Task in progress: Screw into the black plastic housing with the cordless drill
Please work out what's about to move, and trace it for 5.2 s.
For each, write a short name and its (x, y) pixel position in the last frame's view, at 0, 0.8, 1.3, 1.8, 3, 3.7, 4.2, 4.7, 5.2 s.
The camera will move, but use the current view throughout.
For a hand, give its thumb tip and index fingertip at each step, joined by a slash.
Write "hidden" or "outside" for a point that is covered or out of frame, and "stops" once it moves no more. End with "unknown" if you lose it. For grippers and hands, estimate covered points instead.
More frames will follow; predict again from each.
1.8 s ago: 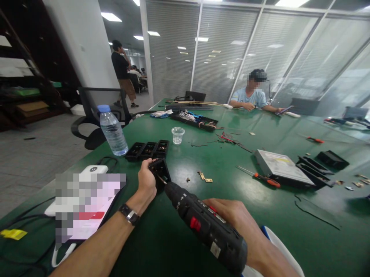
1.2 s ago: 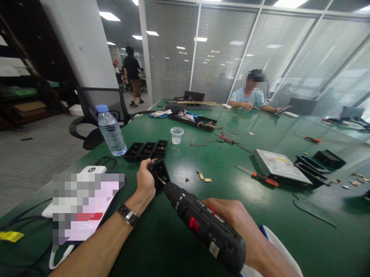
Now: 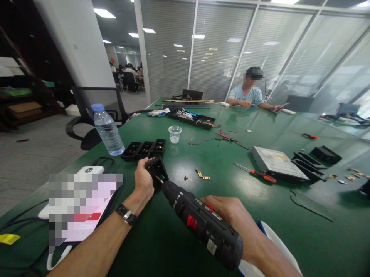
black and red cordless drill: (203, 222) (203, 222) (204, 218) (200, 219) (192, 210) (191, 213) stops
black plastic housing: (157, 170) (157, 169) (157, 169) hidden (162, 163) (161, 161) stops
right hand: (206, 219)/(205, 221) (206, 222)/(200, 217) (204, 218)/(195, 208) (203, 218)/(194, 206) (204, 219)/(204, 209) (202, 222)/(200, 203) (202, 223)/(194, 196) stops

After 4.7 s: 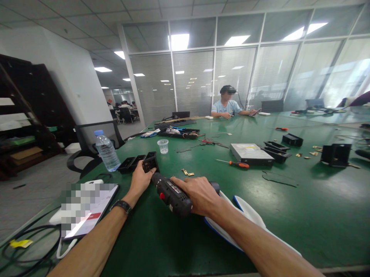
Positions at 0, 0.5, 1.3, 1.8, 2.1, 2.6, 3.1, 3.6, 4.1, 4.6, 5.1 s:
right hand: (181, 202)/(173, 182) (182, 201)/(173, 181) (183, 202)/(185, 193) stops

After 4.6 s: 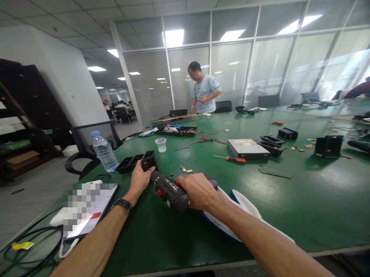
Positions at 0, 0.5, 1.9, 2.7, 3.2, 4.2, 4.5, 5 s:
right hand: (181, 198)/(182, 188) (182, 198)/(183, 189) (180, 197)/(170, 176) (182, 198)/(182, 189) (183, 198)/(183, 189) (179, 198)/(170, 177) (179, 200)/(170, 177) (182, 198)/(181, 188)

